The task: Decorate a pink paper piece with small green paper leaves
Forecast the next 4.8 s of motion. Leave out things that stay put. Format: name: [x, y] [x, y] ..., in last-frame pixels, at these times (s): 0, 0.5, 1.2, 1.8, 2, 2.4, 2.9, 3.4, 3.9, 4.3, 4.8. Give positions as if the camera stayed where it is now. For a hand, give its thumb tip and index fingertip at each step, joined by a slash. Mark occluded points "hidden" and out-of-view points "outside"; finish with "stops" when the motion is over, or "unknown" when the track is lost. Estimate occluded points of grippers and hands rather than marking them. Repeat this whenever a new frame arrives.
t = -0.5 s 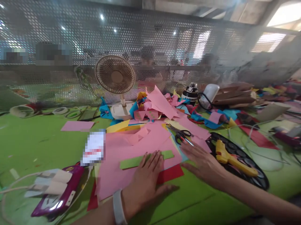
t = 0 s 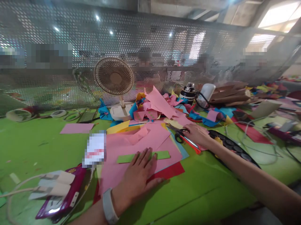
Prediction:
orange and black utility knife: [191, 144] [191, 144] [191, 144] [188, 141] [189, 141] [187, 150] [180, 149] [177, 152] [177, 154] [174, 154] [175, 157]
black-handled scissors: [178, 132] [177, 131] [169, 127] [169, 130] stops
right hand: [185, 130]/[183, 128] [181, 126]/[179, 121] [180, 121]/[179, 118] [183, 141]/[186, 138] [189, 144]/[189, 141] [197, 152]/[193, 147] [189, 151]/[185, 147] [188, 154]/[180, 149] [190, 157]/[181, 151] [189, 157]/[179, 150] [190, 161]/[181, 154]

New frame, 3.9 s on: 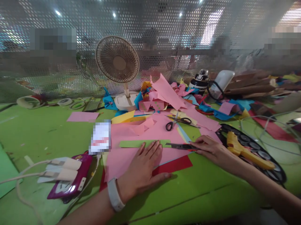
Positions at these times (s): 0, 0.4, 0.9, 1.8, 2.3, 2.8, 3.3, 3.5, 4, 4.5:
orange and black utility knife: [186, 147] [183, 147] [185, 150] [185, 149] [183, 151] [181, 152] [180, 154] [178, 156] [179, 155] [178, 152]
right hand: [199, 151]/[189, 144] [197, 151]/[186, 143] [199, 155]/[188, 147] [197, 155]/[188, 147] [195, 156]/[185, 148] [193, 158]/[182, 150] [193, 161]/[183, 152] [191, 162]/[181, 153] [190, 162]/[182, 151] [194, 159]/[181, 151]

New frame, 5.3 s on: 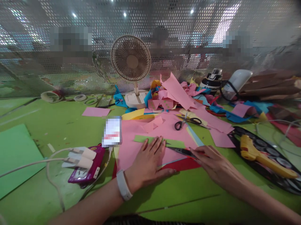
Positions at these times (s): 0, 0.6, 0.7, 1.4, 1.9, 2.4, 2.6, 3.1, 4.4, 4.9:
orange and black utility knife: [187, 153] [188, 148] [189, 149] [187, 154] [185, 155] [187, 150] [186, 150] [186, 153] [180, 153] [186, 148]
wide green paper strip: hidden [165, 143] [165, 143] [166, 144] [167, 144] [168, 143] hidden hidden hidden [172, 140]
right hand: [201, 159]/[188, 150] [201, 157]/[190, 147] [202, 157]/[191, 148] [200, 163]/[190, 155] [199, 164]/[188, 155] [202, 160]/[192, 151] [200, 160]/[189, 150] [200, 161]/[189, 152] [194, 162]/[184, 153] [200, 157]/[190, 148]

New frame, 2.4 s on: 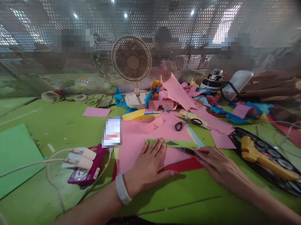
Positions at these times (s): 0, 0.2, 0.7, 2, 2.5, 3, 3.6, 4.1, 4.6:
orange and black utility knife: [188, 151] [187, 151] [187, 154] [181, 154] [186, 149] [181, 149] stops
right hand: [203, 162]/[193, 153] [201, 161]/[190, 151] [201, 163]/[190, 153] [195, 163]/[185, 154] [201, 158]/[191, 149] [196, 158]/[186, 149] [195, 158]/[185, 148] [196, 155]/[184, 147] [197, 155]/[185, 148]

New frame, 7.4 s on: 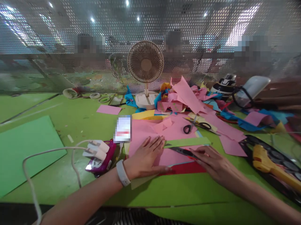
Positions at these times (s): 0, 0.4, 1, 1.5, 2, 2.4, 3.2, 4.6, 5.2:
orange and black utility knife: [186, 152] [184, 152] [185, 156] [202, 133] [206, 134] [197, 125] stops
black-handled scissors: [194, 124] [194, 124] [194, 124] [194, 124] [194, 124] [194, 124] [194, 124] [198, 114] [182, 134]
wide green paper strip: [184, 143] [185, 144] [187, 144] [185, 143] [183, 142] [183, 142] [177, 141] stops
narrow green paper strip: hidden hidden hidden hidden hidden [172, 145] [165, 162] [155, 163] [154, 141]
right hand: [200, 161]/[189, 152] [199, 161]/[187, 152] [200, 164]/[188, 156] [210, 142]/[202, 134] [201, 143]/[196, 133] [197, 150]/[192, 151] [168, 162]/[169, 169] [202, 120]/[202, 112] [192, 140]/[180, 136]

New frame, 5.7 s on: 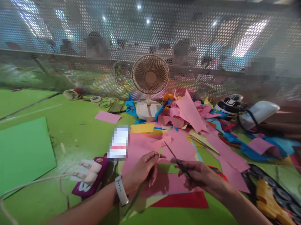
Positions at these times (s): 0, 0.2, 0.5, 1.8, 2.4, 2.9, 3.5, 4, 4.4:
black-handled scissors: [179, 162] [177, 163] [175, 167] [178, 175] [179, 175] [179, 172] stops
narrow green paper strip: [143, 184] [141, 185] [160, 156] [162, 156] stops
right hand: [186, 174]/[179, 169] [183, 173]/[182, 174] [180, 174]/[179, 180] [178, 183]/[182, 188] [178, 181]/[182, 186] [178, 177]/[184, 184] stops

